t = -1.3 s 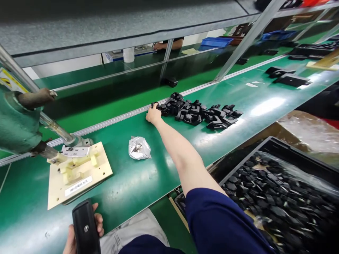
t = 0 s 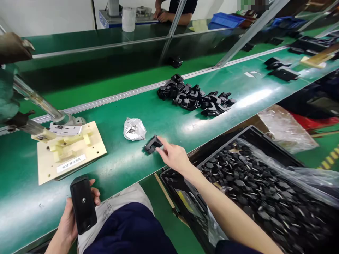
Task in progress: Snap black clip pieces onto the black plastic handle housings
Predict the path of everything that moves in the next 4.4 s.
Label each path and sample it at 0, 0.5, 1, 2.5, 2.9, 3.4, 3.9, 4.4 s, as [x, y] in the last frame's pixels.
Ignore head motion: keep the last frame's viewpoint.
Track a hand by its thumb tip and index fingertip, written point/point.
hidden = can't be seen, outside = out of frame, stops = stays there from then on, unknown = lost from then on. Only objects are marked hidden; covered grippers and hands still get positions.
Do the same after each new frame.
black plastic handle housing: [83, 204] [82, 204] [84, 204] [73, 234] [68, 222] [76, 226] [71, 208] [96, 200]
black plastic clip piece: [153, 144] [155, 136] [124, 192] [86, 214] [93, 223] [100, 225] [93, 182] [115, 174]
left hand: [68, 196]/[91, 182] [67, 196]/[89, 180] [75, 191]/[88, 197] [67, 212]/[80, 223] [70, 214]/[74, 214] [78, 225]/[81, 217] [63, 202]/[72, 200] [96, 207]/[89, 199]
right hand: [158, 148]/[158, 137] [152, 139]/[158, 132] [127, 190]/[121, 201] [95, 205]/[99, 208] [89, 232]/[92, 223] [94, 229]/[99, 226] [98, 210]/[91, 195] [105, 235]/[103, 202]

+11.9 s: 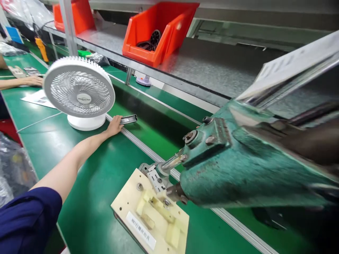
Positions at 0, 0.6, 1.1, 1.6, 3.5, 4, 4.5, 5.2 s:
black plastic handle housing: [128, 120] [83, 174] outside outside hidden hidden outside outside
left hand: [122, 125]/[122, 117] [71, 190]/[69, 174] outside outside unknown

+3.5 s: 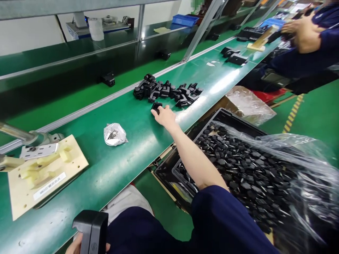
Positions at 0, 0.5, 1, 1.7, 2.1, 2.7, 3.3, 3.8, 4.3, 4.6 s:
black plastic handle housing: hidden hidden [59, 240] [63, 235] [64, 247] [62, 248] [64, 252] [68, 252] [68, 247] [66, 248]
black plastic clip piece: [157, 107] [147, 143] [91, 211] [83, 223] [84, 228] [81, 226] [81, 225] [82, 221] [86, 227] [85, 226]
right hand: [151, 110]/[156, 110] [146, 147]/[146, 145] [80, 227]/[88, 229] [92, 227]/[94, 227] [87, 236]/[92, 231] [93, 225]/[97, 225] [95, 213]/[98, 216] [97, 214]/[99, 217] [94, 230]/[97, 229] [99, 221]/[101, 224]

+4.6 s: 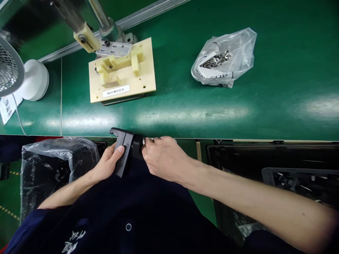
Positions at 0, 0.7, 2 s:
black plastic handle housing: [123, 150] [123, 155] [158, 110]
black plastic clip piece: [138, 147] [135, 146] [196, 82]
left hand: [123, 144]/[131, 144] [124, 144]/[127, 154] [125, 129]/[129, 114]
right hand: [151, 153]/[152, 156] [150, 153]/[151, 157] [153, 134]/[161, 115]

